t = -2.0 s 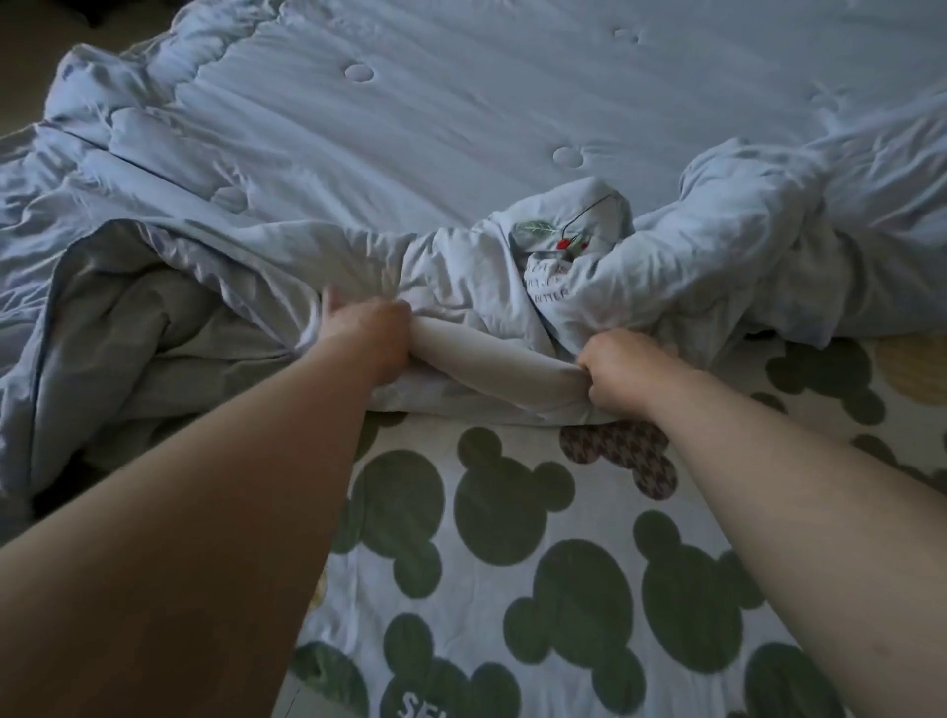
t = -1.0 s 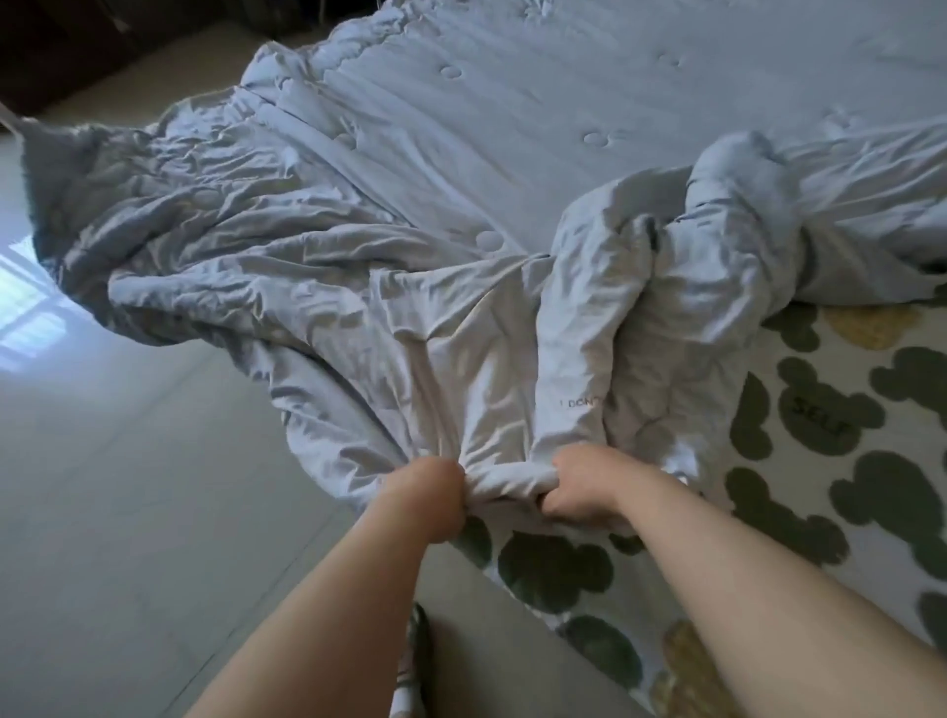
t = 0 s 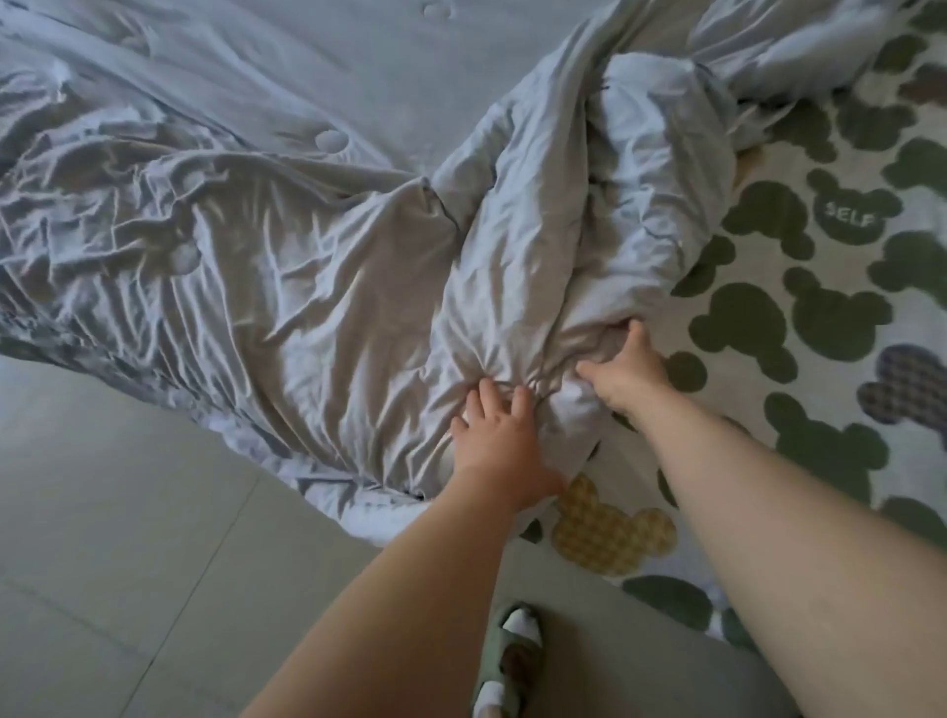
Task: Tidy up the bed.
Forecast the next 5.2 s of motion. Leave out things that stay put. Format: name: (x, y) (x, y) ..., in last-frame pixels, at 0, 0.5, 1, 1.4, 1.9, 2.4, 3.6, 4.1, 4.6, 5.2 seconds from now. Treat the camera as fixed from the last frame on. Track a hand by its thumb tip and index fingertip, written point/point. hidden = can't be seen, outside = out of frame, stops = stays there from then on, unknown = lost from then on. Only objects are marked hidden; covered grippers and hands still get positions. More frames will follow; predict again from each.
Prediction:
light grey quilt: (385, 237) (425, 234) (426, 236) (446, 250) (503, 223) (520, 218) (851, 374) (917, 413) (933, 438) (887, 440)
left hand: (563, 479)/(521, 385) (523, 459)/(530, 401) (600, 500)/(574, 458) (631, 454)/(594, 366) (637, 527)/(651, 464) (749, 537)/(701, 423) outside outside outside outside
right hand: (578, 358)/(638, 315) (591, 422)/(610, 403) (646, 361)/(699, 335) (681, 366)/(699, 323) (738, 463)/(750, 463) (762, 428)/(791, 408) outside outside outside outside

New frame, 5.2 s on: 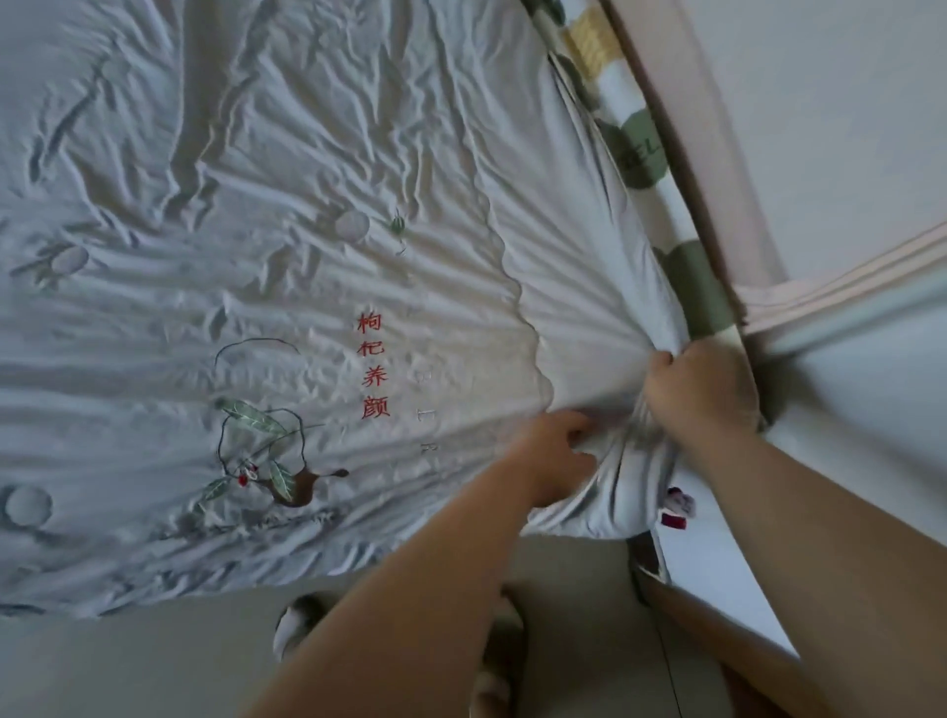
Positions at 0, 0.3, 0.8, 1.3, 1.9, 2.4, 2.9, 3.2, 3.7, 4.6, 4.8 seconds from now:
light grey quilt: (311, 289) (327, 285) (357, 333) (325, 269) (301, 250) (328, 222) (352, 162) (357, 138) (362, 117) (352, 76) (357, 65)
left hand: (602, 460)/(591, 427) (530, 455)/(528, 440) (536, 460)/(538, 450) (485, 385)/(492, 380) (439, 351)/(442, 356) (412, 312)/(412, 293) (440, 234)/(434, 237) (454, 188)/(440, 178) (450, 201)/(417, 144) (435, 174)/(397, 96) (436, 173)/(398, 91)
right hand: (669, 346)/(685, 364) (625, 479)/(634, 461) (704, 516)/(710, 518) (609, 341)/(616, 321) (671, 289)/(680, 269) (626, 244)/(625, 220) (585, 180)/(571, 150) (559, 134)/(546, 113) (607, 126)/(603, 94) (527, 30)/outside outside

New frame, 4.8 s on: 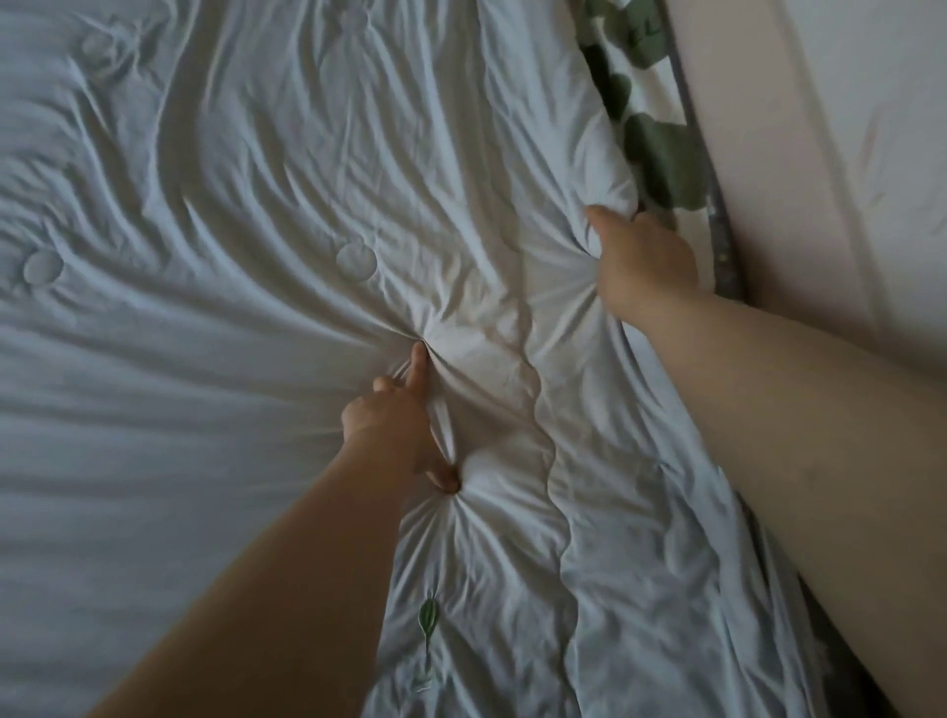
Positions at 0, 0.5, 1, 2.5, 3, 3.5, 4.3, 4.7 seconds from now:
light grey quilt: (355, 326) (354, 320) (375, 291) (405, 164) (388, 149) (391, 153) (391, 105) (403, 53)
left hand: (457, 486)/(415, 339) (462, 482)/(428, 334) (450, 261)/(422, 210) (446, 231)/(422, 181) (445, 233)/(421, 185) (443, 236)/(421, 181) (440, 110)/(416, 67) (442, 118)/(419, 78)
right hand: (615, 243)/(597, 209) (550, 253)/(556, 196) (527, 288)/(557, 231) (532, 230)/(547, 199) (549, 53)/(562, 44) (639, 21)/(657, 20) (523, 105)/(565, 60) (524, 77)/(554, 37)

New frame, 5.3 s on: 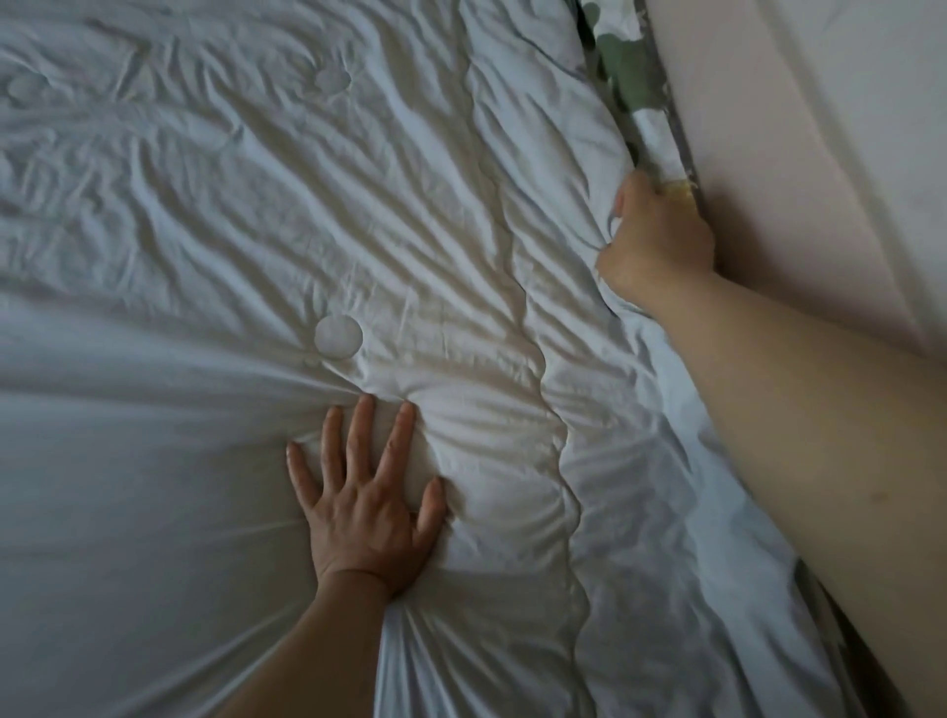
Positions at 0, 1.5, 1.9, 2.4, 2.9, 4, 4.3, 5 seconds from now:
light grey quilt: (370, 355) (351, 348) (394, 270) (407, 219) (419, 154) (400, 129) (403, 134) (380, 119)
left hand: (438, 482)/(406, 409) (439, 472)/(410, 396) (438, 243)/(412, 192) (437, 234)/(404, 182) (439, 211)/(410, 164) (434, 216)/(410, 172) (434, 218)/(410, 172) (421, 124)/(395, 72)
right hand: (618, 236)/(623, 202) (559, 303)/(605, 254) (559, 301)/(600, 253) (555, 305)/(597, 253) (553, 196)/(572, 163) (538, 5)/outside (557, 60)/outside (495, 130)/(530, 90)

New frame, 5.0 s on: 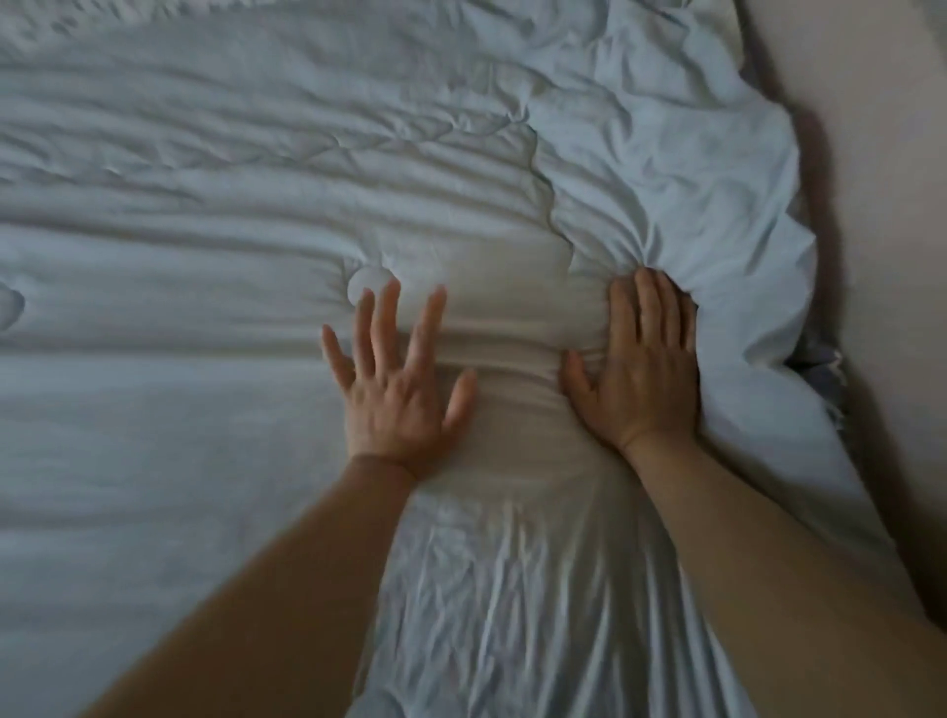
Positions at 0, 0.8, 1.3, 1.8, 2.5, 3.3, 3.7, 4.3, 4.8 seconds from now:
light grey quilt: (414, 355) (452, 256) (430, 234) (404, 230) (458, 294) (455, 353) (412, 362) (406, 495) (428, 639)
left hand: (471, 375)/(435, 295) (480, 314)/(453, 251) (479, 319)/(451, 255) (479, 318)/(453, 254) (480, 306)/(455, 242) (480, 304)/(454, 244) (498, 469)/(475, 390) (489, 496)/(467, 416) outside/(457, 642)
right hand: (572, 353)/(622, 289) (572, 288)/(601, 254) (614, 24)/(655, 5) outside (570, 329)/(624, 274) (568, 328)/(616, 269) (567, 329)/(614, 271) (586, 623)/(629, 541) outside/(644, 634)

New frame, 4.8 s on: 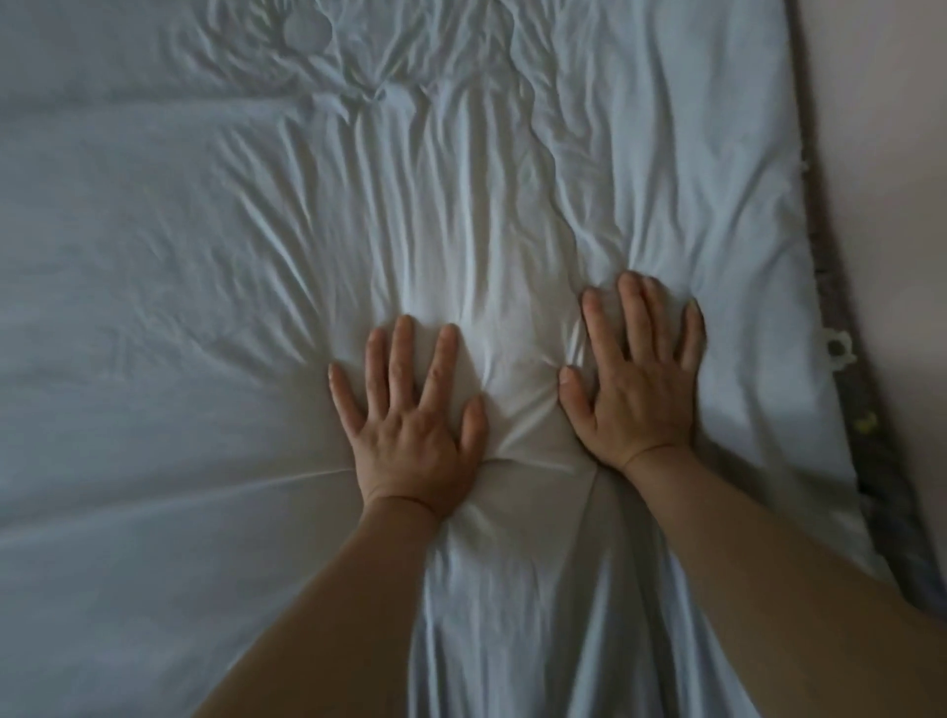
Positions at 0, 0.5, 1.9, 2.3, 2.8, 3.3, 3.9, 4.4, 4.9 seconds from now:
light grey quilt: (422, 333) (458, 315) (435, 470) (475, 529) (496, 584) outside outside outside outside
left hand: (474, 404)/(446, 332) (471, 407)/(440, 330) (522, 578)/(485, 502) (521, 569)/(485, 490) (521, 562)/(488, 485) outside outside outside outside
right hand: (567, 362)/(596, 293) (566, 357)/(593, 286) (564, 366)/(589, 293) (611, 526)/(618, 461) (614, 570)/(616, 506) outside outside outside outside

